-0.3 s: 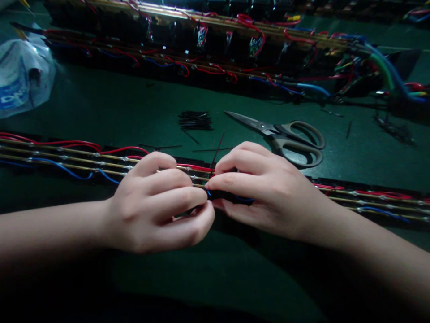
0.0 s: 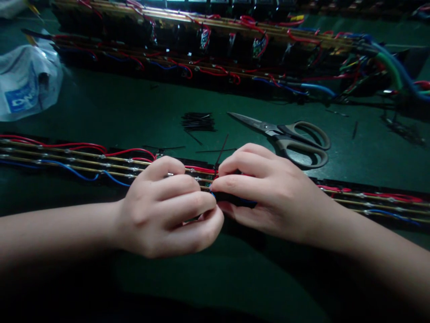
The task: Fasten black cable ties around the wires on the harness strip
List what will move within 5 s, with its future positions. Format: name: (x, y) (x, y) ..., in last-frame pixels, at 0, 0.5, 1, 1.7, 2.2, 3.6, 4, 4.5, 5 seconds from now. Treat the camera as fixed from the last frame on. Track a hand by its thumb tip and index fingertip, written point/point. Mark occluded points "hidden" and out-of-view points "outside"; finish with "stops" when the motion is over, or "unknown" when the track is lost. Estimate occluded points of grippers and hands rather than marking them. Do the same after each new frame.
left hand: (205, 206)/(211, 220) (207, 216)/(206, 226) (196, 205)/(206, 218) (199, 210)/(210, 218) (208, 223)/(215, 219) (202, 230)/(211, 225) (207, 217)/(212, 218) (209, 228)/(214, 223) (205, 222)/(213, 222)
right hand: (218, 195)/(213, 192) (218, 193)/(213, 192) (218, 197)/(214, 191) (217, 195)/(213, 191) (216, 194)/(214, 190) (224, 188)/(213, 185) stops

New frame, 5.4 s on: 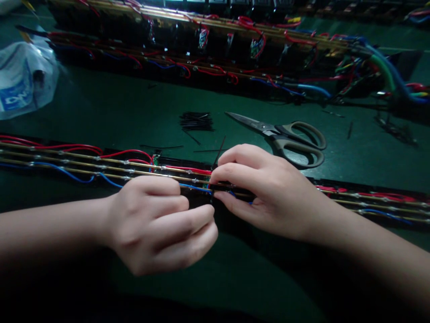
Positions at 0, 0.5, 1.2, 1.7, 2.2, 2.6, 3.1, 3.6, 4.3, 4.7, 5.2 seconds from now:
left hand: (201, 228)/(207, 227) (195, 223)/(213, 224) (204, 221)/(215, 224) (199, 217)/(211, 222) (201, 215)/(213, 219) (201, 219)/(211, 225) (204, 208)/(208, 215) (204, 223)/(211, 226) (196, 215)/(212, 221) (200, 215)/(212, 220) (201, 211)/(210, 218)

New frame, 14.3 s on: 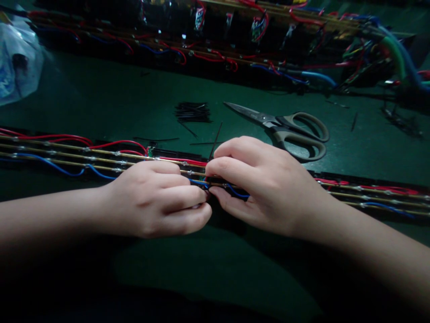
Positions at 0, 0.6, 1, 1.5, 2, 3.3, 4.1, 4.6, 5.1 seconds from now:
left hand: (196, 205)/(205, 210) (199, 202)/(203, 207) (191, 205)/(203, 213) (194, 202)/(204, 211) (194, 202)/(200, 206) (198, 221)/(209, 225) (197, 209)/(204, 214) stops

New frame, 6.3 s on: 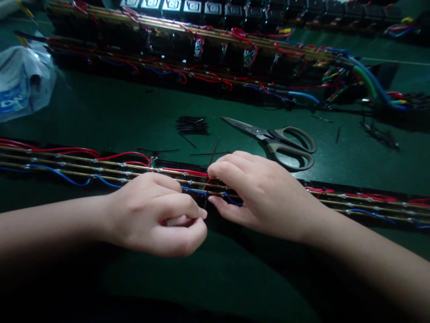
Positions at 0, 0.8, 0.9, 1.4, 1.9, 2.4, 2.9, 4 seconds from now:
black cable tie: (205, 204) (204, 194) (205, 196) (208, 214) (208, 218) (206, 220) (206, 226) hidden
left hand: (198, 214)/(197, 223) (195, 187)/(199, 190) (199, 192)/(200, 194) (198, 200)/(205, 198) (195, 197)/(207, 197) (193, 196)/(207, 201) (206, 214)/(205, 199) (197, 201)/(208, 198)

